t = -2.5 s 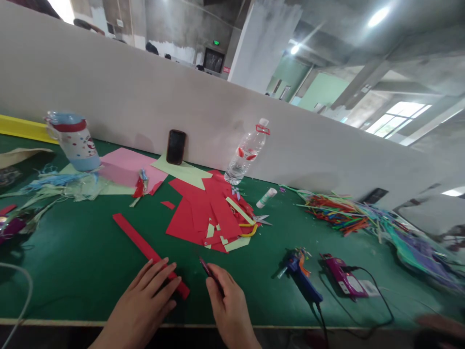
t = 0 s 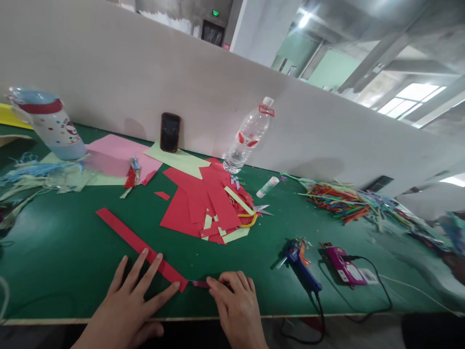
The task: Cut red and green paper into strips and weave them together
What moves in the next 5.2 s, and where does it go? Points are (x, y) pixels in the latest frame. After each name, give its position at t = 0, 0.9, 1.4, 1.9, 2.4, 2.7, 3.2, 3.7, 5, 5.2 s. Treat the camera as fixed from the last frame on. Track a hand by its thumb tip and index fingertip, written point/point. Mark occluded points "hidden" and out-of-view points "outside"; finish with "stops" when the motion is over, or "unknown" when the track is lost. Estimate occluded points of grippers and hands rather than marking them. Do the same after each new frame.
long red paper strip: (141, 247) (142, 247) (143, 248) (144, 249) (147, 250) (147, 251) (148, 251) (149, 251) (151, 255) (151, 255)
purple craft knife: (206, 285) (204, 281) (203, 279) (200, 276) (198, 282) (199, 279) (196, 276) (192, 273) (189, 271) (192, 268)
left hand: (161, 316)/(178, 283) (165, 332)/(179, 285) (164, 333)/(179, 287) (164, 333)/(179, 286) (163, 338)/(180, 288) (163, 338)/(179, 288) (162, 340)/(177, 289) (160, 339)/(176, 284) (148, 339)/(171, 282) (147, 338)/(170, 281)
right hand: (217, 284)/(207, 281) (214, 280)/(204, 277) (211, 281)/(202, 275) (209, 276)/(200, 271) (208, 282)/(198, 277) (208, 279)/(199, 274) (204, 276)/(196, 271) (200, 273)/(192, 268) (197, 271)/(190, 266) (198, 268)/(191, 264)

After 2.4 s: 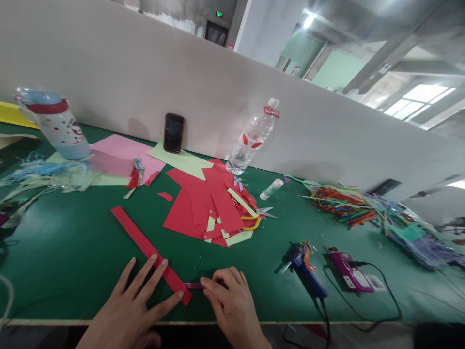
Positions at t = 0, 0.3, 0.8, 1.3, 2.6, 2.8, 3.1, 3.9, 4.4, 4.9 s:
long red paper strip: (150, 252) (149, 252) (150, 252) (151, 253) (153, 257) (154, 257) (154, 257) (159, 264) stops
purple craft knife: (201, 286) (201, 283) (198, 280) (195, 276) (192, 275) (195, 271) (191, 270) (192, 276) (191, 275) (187, 273)
left hand: (165, 343)/(183, 292) (165, 342)/(181, 292) (164, 344)/(180, 292) (162, 344)/(178, 287) (150, 342)/(173, 284) (149, 342)/(172, 283) (150, 344)/(172, 285) (140, 339)/(175, 283) (134, 338)/(174, 287) (131, 340)/(175, 288)
right hand: (210, 286)/(201, 281) (211, 283)/(202, 278) (207, 279)/(199, 274) (203, 276)/(195, 271) (200, 274)/(192, 269) (200, 271)/(193, 267) (196, 270)/(190, 265) (200, 276)/(192, 271) (199, 275)/(190, 270) (194, 272)/(187, 267)

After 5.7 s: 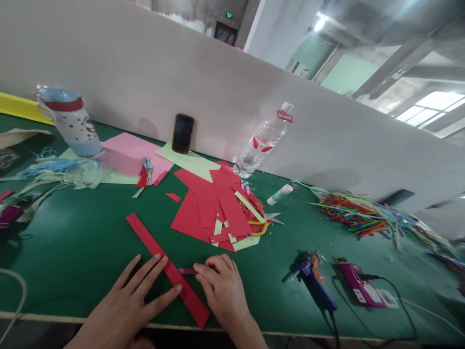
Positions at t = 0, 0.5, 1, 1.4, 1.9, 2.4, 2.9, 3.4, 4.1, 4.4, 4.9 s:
long red paper strip: (167, 267) (167, 268) (168, 268) (168, 268) (168, 268) (173, 276) (174, 281) (173, 280) (173, 281) (174, 279) (175, 288)
purple craft knife: (195, 271) (200, 274) (200, 272) (199, 271) (195, 269) (197, 272) (198, 277) (195, 276) (194, 270) (194, 270) (194, 281)
left hand: (140, 341)/(179, 287) (140, 342)/(177, 281) (140, 339)/(176, 282) (136, 338)/(179, 284) (139, 337)/(179, 283) (138, 341)/(181, 287) (139, 342)/(180, 288) (139, 342)/(178, 289) (140, 341)/(179, 289) (136, 337)/(169, 276) outside/(171, 286)

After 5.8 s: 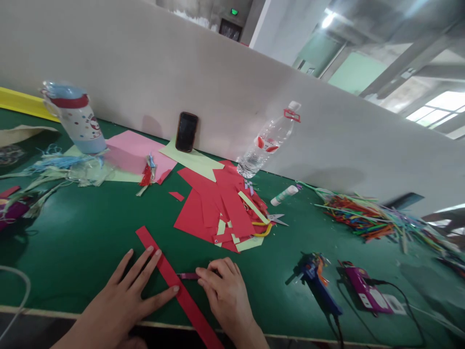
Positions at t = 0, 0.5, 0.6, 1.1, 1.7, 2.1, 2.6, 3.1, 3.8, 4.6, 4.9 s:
purple craft knife: (196, 276) (195, 274) (193, 274) (191, 270) (193, 276) (194, 273) (191, 269) (193, 277) (191, 274) (191, 270) (187, 268)
left hand: (137, 347)/(174, 285) (132, 346)/(176, 287) (133, 346)/(175, 286) (136, 347)/(176, 288) (135, 345)/(177, 285) (132, 345)/(177, 286) (132, 348)/(177, 287) stops
right hand: (202, 277)/(196, 272) (201, 274)/(194, 270) (200, 275)/(193, 270) (197, 271)/(191, 265) (200, 277)/(193, 271) (200, 274)/(193, 269) (198, 270)/(191, 266) (200, 277)/(193, 272) (197, 275)/(190, 270) (197, 270)/(190, 267) (193, 268)/(187, 264)

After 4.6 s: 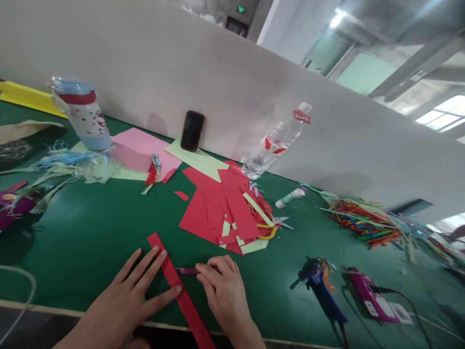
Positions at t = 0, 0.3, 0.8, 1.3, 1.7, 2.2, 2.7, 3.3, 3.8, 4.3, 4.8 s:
long red paper strip: (182, 295) (181, 295) (181, 294) (184, 298) (184, 297) (184, 296) (184, 297) (186, 304) stops
purple craft knife: (195, 271) (192, 269) (193, 265) (194, 271) (193, 268) (192, 264) (189, 262) (190, 268) (187, 263) (188, 259) (186, 255)
left hand: (133, 348)/(180, 287) (133, 348)/(181, 287) (133, 348)/(180, 287) (138, 347)/(176, 278) (136, 345)/(176, 279) (134, 342)/(177, 278) (135, 343)/(177, 279) (145, 337)/(177, 276) (134, 342)/(175, 276) stops
right hand: (201, 272)/(195, 268) (198, 270)/(192, 265) (197, 267)/(191, 263) (200, 271)/(194, 266) (199, 269)/(192, 264) (196, 266)/(190, 261) (196, 264)/(190, 258) (195, 269)/(189, 264) (193, 264)/(187, 259) (194, 260)/(188, 255) (192, 256)/(187, 252)

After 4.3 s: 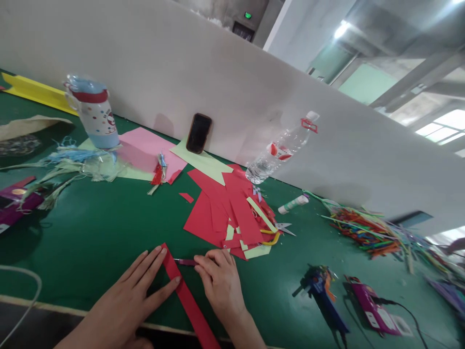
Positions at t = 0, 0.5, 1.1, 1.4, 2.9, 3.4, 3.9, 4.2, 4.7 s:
long red paper strip: (190, 306) (190, 305) (189, 303) (188, 303) (225, 302) (196, 269) (203, 255) (217, 265) (229, 260)
purple craft knife: (195, 263) (192, 259) (187, 254) (184, 251) (254, 264) stops
left hand: (137, 346)/(180, 279) (137, 345)/(179, 279) (135, 342)/(181, 280) (135, 342)/(180, 281) (179, 281)/(180, 284) (203, 266)/(194, 268) (206, 264)/(197, 267) (213, 266)/(204, 265) (188, 239)/(176, 218)
right hand: (199, 264)/(193, 258) (197, 260)/(192, 255) (193, 255)/(188, 250) (191, 254)/(186, 248) (284, 339)/(275, 325) unknown

